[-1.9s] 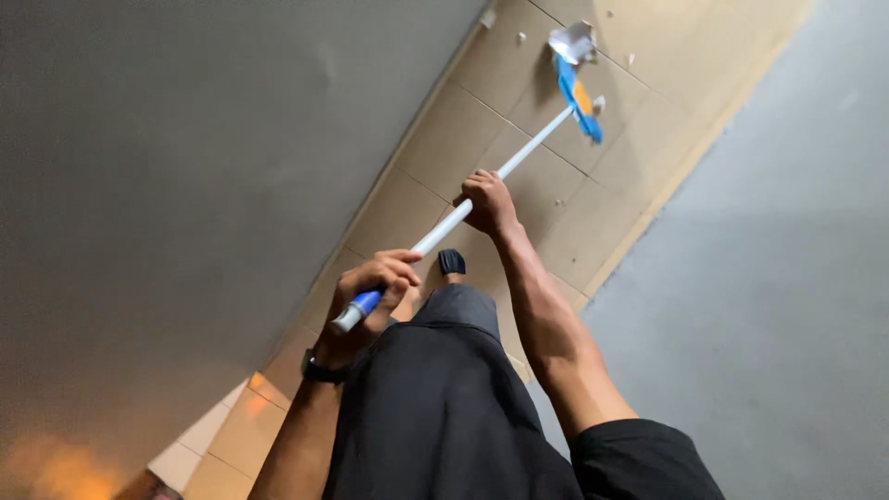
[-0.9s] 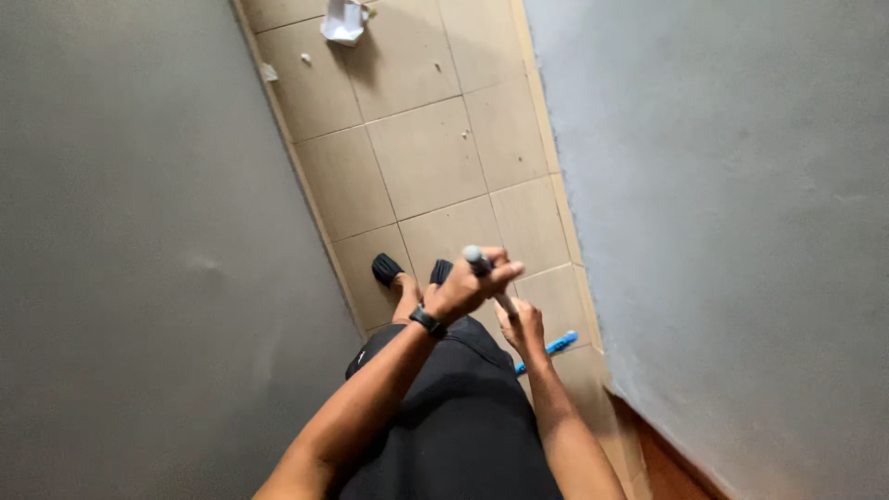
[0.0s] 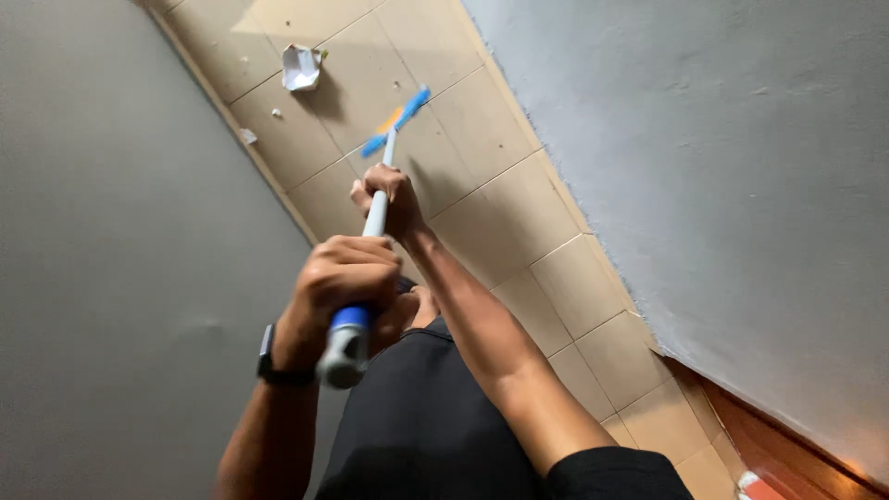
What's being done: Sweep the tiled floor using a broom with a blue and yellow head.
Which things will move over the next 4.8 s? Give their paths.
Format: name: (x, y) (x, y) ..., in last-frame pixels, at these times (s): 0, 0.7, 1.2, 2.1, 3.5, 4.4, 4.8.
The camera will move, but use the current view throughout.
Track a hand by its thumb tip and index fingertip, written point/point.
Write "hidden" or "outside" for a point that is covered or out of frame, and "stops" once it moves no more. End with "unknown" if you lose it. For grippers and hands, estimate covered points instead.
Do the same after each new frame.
broom with blue and yellow head: (381, 201) (539, 254) (506, 104) (548, 121) outside outside outside
left hand: (408, 296)/(368, 311) (518, 200)/(501, 214) (506, 62)/(480, 79) (558, 24)/(530, 46) outside outside outside
right hand: (358, 185)/(378, 198) (527, 254)/(534, 263) (471, 125)/(483, 134) (504, 165)/(524, 158) outside (366, 27)/(380, 31) outside

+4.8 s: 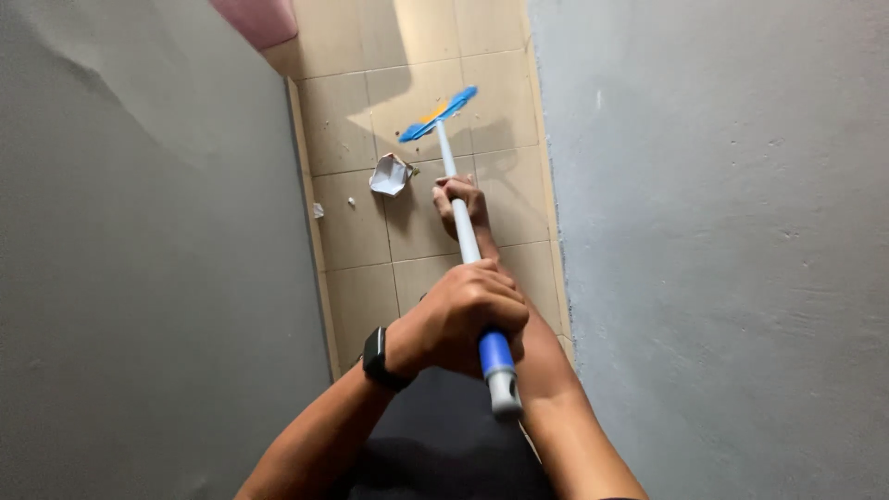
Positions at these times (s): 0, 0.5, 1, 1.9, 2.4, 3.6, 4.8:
broom with blue and yellow head: (457, 201) (505, 272) (513, 242) (497, 39) (482, 277) (465, 238) (318, 266)
left hand: (506, 350)/(494, 340) (507, 237)/(468, 236) (532, 198)/(504, 194) (574, 112)/(559, 100) (678, 260)/(655, 267) (499, 332)/(518, 346) (312, 299)/(322, 325)
right hand: (437, 190)/(445, 203) (490, 270)/(498, 277) (494, 240)/(500, 249) (465, 64)/(475, 75) (459, 289)/(464, 277) (463, 225)/(465, 218) (347, 262)/(345, 255)

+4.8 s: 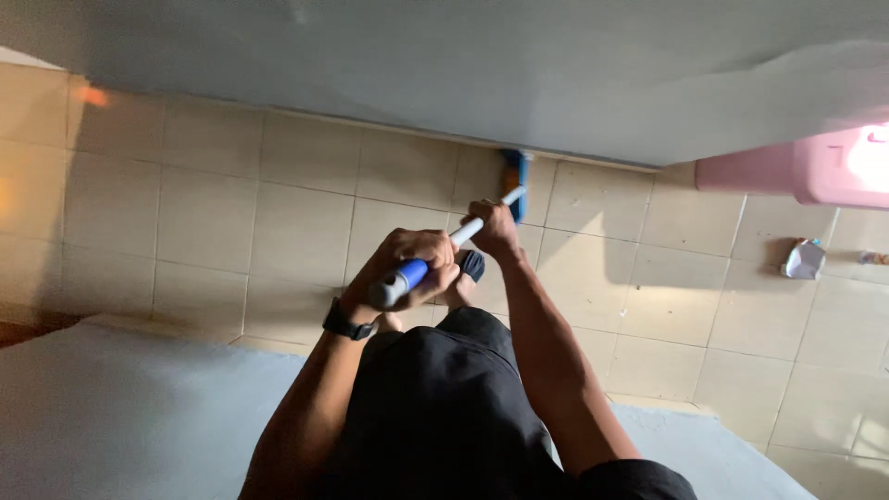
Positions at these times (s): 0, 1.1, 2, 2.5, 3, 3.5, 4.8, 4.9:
broom with blue and yellow head: (475, 225) (404, 230) (508, 244) (423, 360) (425, 379) (575, 363) (770, 246) (761, 251)
left hand: (452, 275)/(424, 273) (496, 272)/(475, 285) (458, 269)/(457, 276) (389, 497)/outside (451, 469)/(415, 483) (495, 395)/(488, 406) (794, 265)/(773, 272) (757, 259)/(745, 268)
right hand: (467, 220)/(474, 221) (371, 222)/(382, 224) (511, 237)/(515, 239) (429, 322)/(435, 322) (414, 350)/(414, 350) (568, 340)/(568, 344) (710, 237)/(710, 238) (708, 240)/(707, 243)

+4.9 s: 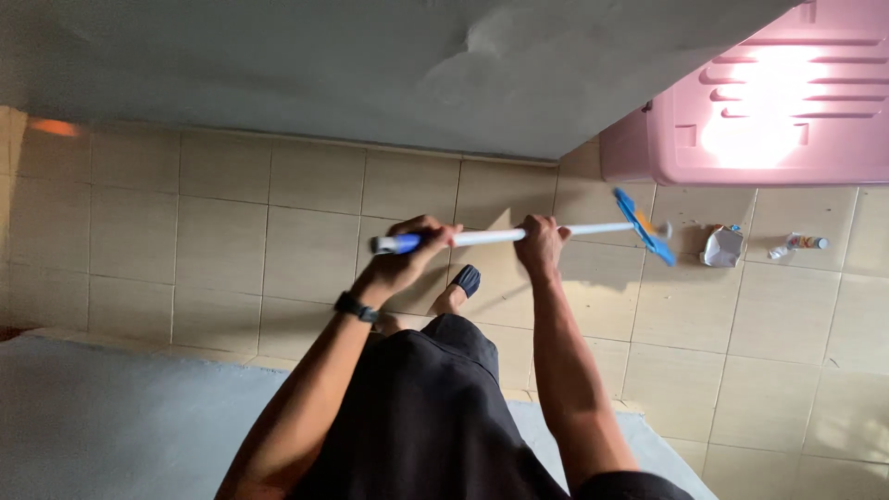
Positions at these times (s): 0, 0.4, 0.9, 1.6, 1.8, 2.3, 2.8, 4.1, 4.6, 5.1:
broom with blue and yellow head: (524, 233) (448, 256) (464, 230) (485, 245) (412, 252) (374, 253) (491, 269) (396, 372) (557, 383) (600, 391)
left hand: (448, 238)/(448, 248) (430, 292)/(420, 284) (518, 283)/(518, 263) (385, 283)/(400, 240) (346, 300)/(367, 259) (406, 314)/(407, 288) (437, 307)/(441, 298) (378, 465)/(361, 456) (464, 418)/(461, 413) (667, 404)/(643, 375)
right hand: (519, 228)/(517, 231) (433, 253)/(435, 250) (462, 237)/(467, 237) (479, 234)/(482, 242) (403, 237)/(410, 234) (412, 290)/(436, 268) (496, 256)/(497, 262) (402, 342)/(403, 338) (540, 343)/(548, 357) (547, 346)/(548, 361)

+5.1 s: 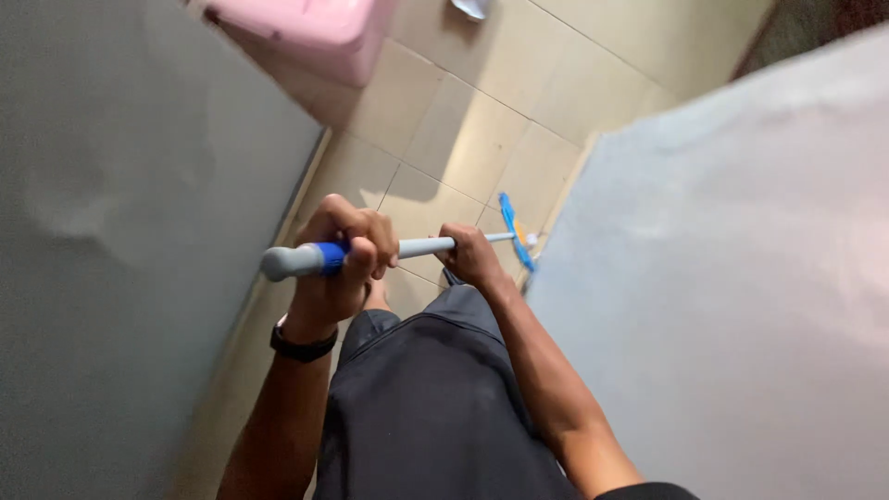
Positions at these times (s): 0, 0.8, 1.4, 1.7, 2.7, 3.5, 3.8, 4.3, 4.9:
broom with blue and yellow head: (447, 243) (482, 387) (521, 267) (507, 283) (534, 198) (594, 43) (532, 196) (500, 271) (564, 113)
left hand: (363, 257)/(362, 248) (538, 392)/(521, 376) (515, 379)/(477, 366) (501, 354)/(462, 342) (587, 143)/(553, 140) (732, 160)/(709, 154) (778, 247)/(729, 253) (618, 220)/(609, 255) (541, 174)/(555, 182)
right hand: (433, 250)/(447, 254) (467, 366)/(460, 372) (495, 219)/(492, 238) (476, 241)/(476, 260) (499, 206)/(503, 216) (533, 61)/(549, 77) (482, 212)/(504, 208) (469, 281)/(473, 276) (540, 128)/(542, 123)

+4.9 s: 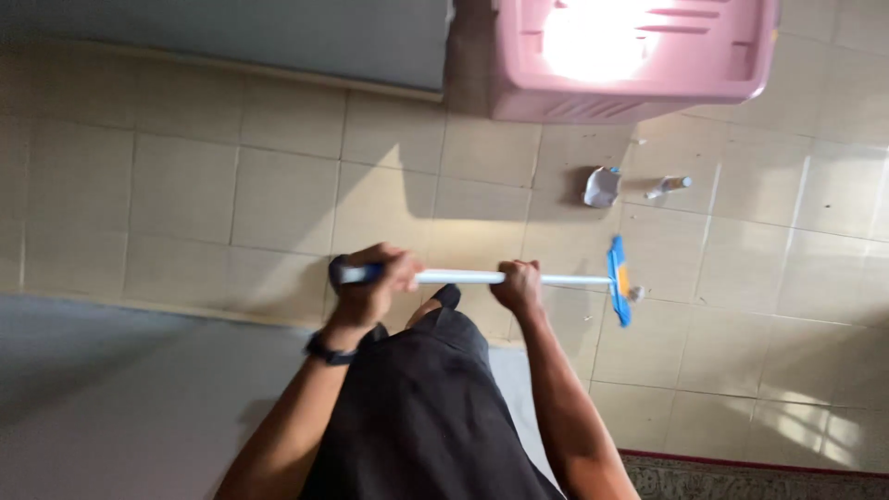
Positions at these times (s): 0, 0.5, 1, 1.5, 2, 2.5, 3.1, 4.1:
broom with blue and yellow head: (500, 278) (398, 245) (455, 197) (441, 169) (439, 126) (651, 129) (646, 65) (656, 128)
crumpled white paper container: (601, 187) (601, 187) (601, 187) (601, 187) (601, 187) (796, 126) outside outside
small plastic bottle: (675, 183) (675, 183) (675, 183) (675, 183) (675, 183) (874, 51) outside hidden
left hand: (406, 256)/(407, 275) (475, 324)/(433, 339) (432, 191)/(407, 210) (358, 124)/(335, 156) (578, 123)/(537, 138) (594, 95)/(582, 114) (880, 17)/(825, 41) (645, 100)/(639, 119)
right hand: (496, 274)/(501, 273) (371, 235)/(389, 241) (454, 204)/(460, 206) (444, 187)/(453, 193) (402, 145)/(413, 152) (620, 145)/(629, 155) (562, 105)/(565, 121) (614, 140)/(622, 152)

